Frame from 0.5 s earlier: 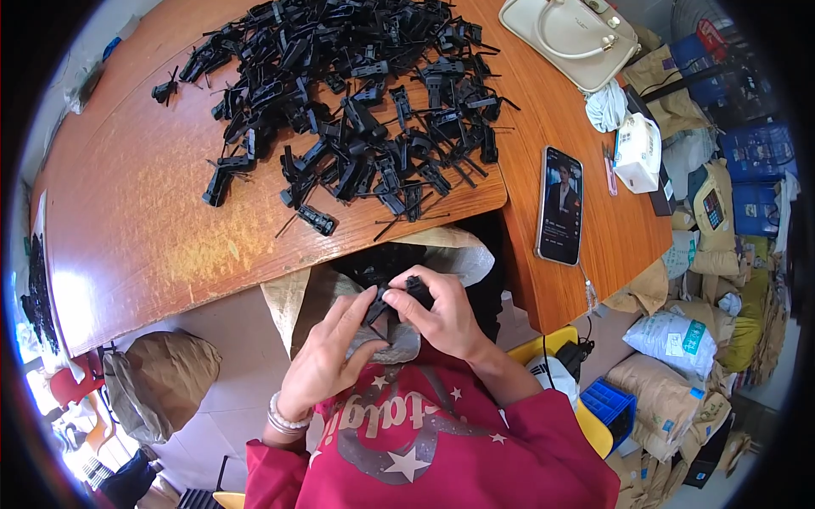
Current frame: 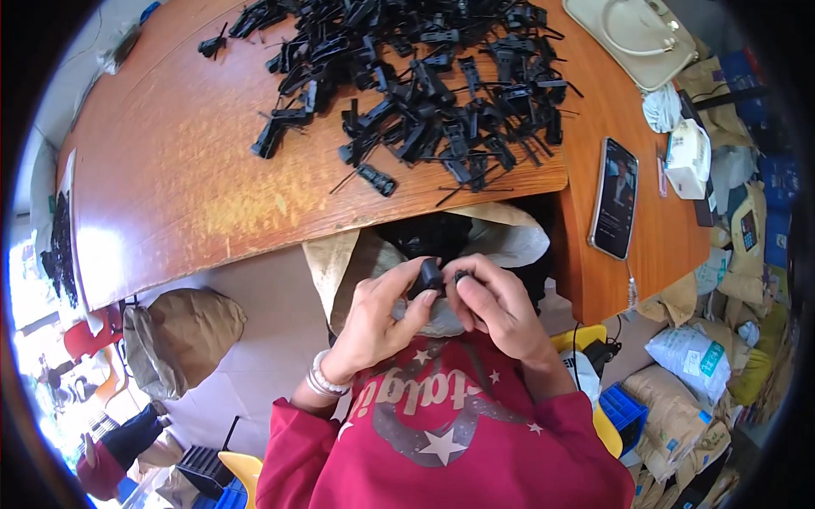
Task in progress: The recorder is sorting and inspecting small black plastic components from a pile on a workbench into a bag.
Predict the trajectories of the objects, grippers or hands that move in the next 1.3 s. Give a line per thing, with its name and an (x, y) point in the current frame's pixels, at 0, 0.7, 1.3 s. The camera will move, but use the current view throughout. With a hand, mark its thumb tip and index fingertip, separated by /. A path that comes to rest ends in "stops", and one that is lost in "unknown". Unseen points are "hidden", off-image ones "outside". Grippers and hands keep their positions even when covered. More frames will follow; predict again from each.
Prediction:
small black plastic component: (430, 276) (432, 275) (431, 315)
left hand: (432, 300)/(429, 263) (428, 299)/(423, 263) outside/(623, 460)
right hand: (456, 290)/(443, 282) (446, 296)/(435, 298) (432, 324)/(420, 291)

